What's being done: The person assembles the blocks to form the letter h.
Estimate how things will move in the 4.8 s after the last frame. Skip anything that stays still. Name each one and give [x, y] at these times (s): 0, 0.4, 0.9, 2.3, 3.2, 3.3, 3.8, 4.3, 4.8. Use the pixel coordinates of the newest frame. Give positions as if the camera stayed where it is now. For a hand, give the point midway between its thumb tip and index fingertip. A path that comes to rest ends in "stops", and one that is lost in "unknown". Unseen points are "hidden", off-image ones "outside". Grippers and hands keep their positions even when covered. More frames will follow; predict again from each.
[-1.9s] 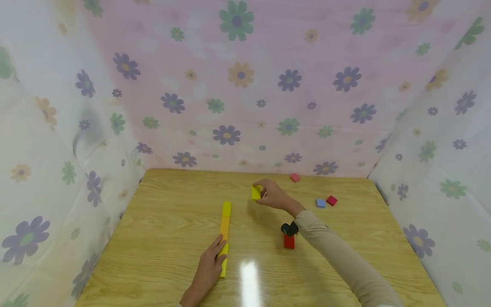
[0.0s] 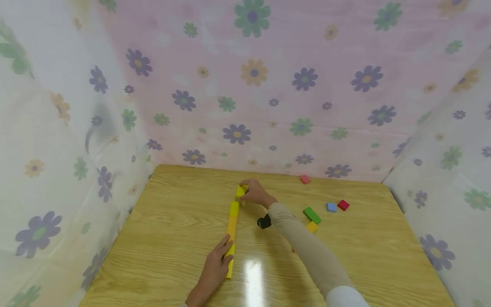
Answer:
right hand: [243, 192] [239, 195] [239, 196] [263, 194] [284, 199] [285, 199] [294, 202] [303, 205] [311, 210]

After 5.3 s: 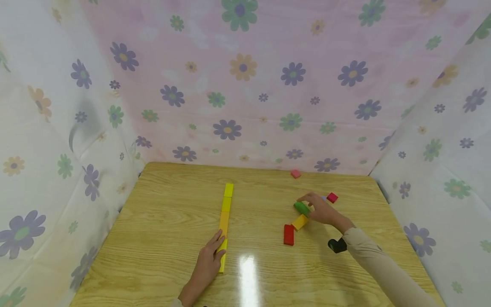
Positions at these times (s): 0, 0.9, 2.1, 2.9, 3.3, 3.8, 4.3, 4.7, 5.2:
green rectangular block: [302, 209] [303, 209] [304, 206] [296, 212] [293, 215] [287, 222] [279, 229] [276, 234] [269, 246]
right hand: [309, 208] [308, 212] [308, 208] [298, 215] [294, 217] [287, 223] [281, 231] [277, 238] [271, 248]

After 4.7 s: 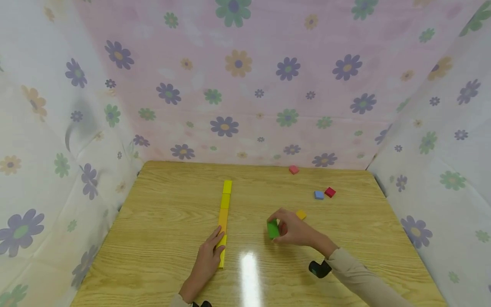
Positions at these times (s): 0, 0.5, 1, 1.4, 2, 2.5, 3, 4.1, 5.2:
green rectangular block: [273, 229] [267, 241] [262, 250] [258, 256] [254, 260] stops
right hand: [275, 233] [269, 243] [264, 253] [258, 261] [254, 263] [253, 264] [253, 264] [273, 237] [288, 232]

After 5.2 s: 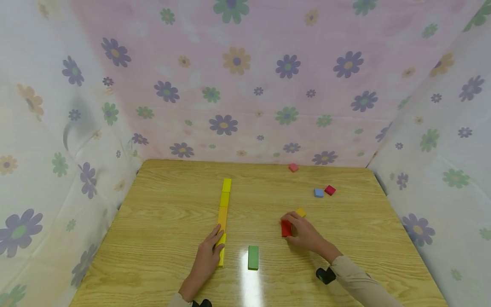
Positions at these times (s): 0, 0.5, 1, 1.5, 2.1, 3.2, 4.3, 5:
red rectangular block: [286, 228] [287, 228] [283, 225] [279, 223] [271, 224] [256, 235] stops
right hand: [288, 230] [289, 231] [285, 228] [280, 225] [273, 226] [257, 238] [253, 248] [258, 240]

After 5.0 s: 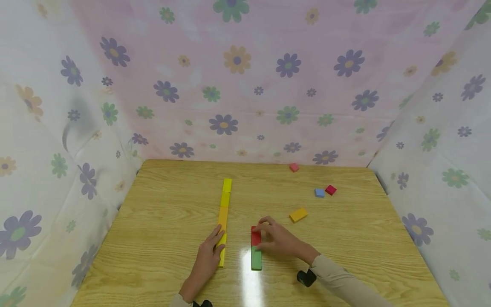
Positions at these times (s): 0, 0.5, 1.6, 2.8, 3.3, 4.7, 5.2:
orange rectangular block: [298, 215] [298, 215] [298, 216] [286, 212] [272, 209] [240, 213] [237, 213]
right hand: [259, 241] [275, 231] [303, 218] [293, 214] [279, 212] [246, 214] [243, 215]

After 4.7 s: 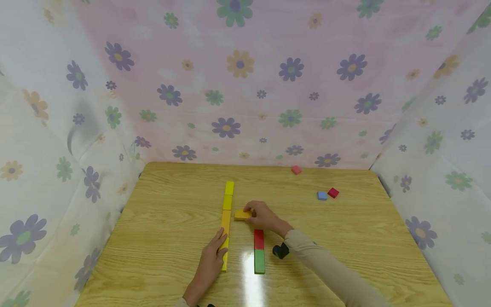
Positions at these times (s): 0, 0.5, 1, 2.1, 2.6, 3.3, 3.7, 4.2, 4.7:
right hand: [249, 217] [245, 218] [244, 217] [273, 207] [292, 203] [310, 199] [316, 198] [324, 196] [325, 197]

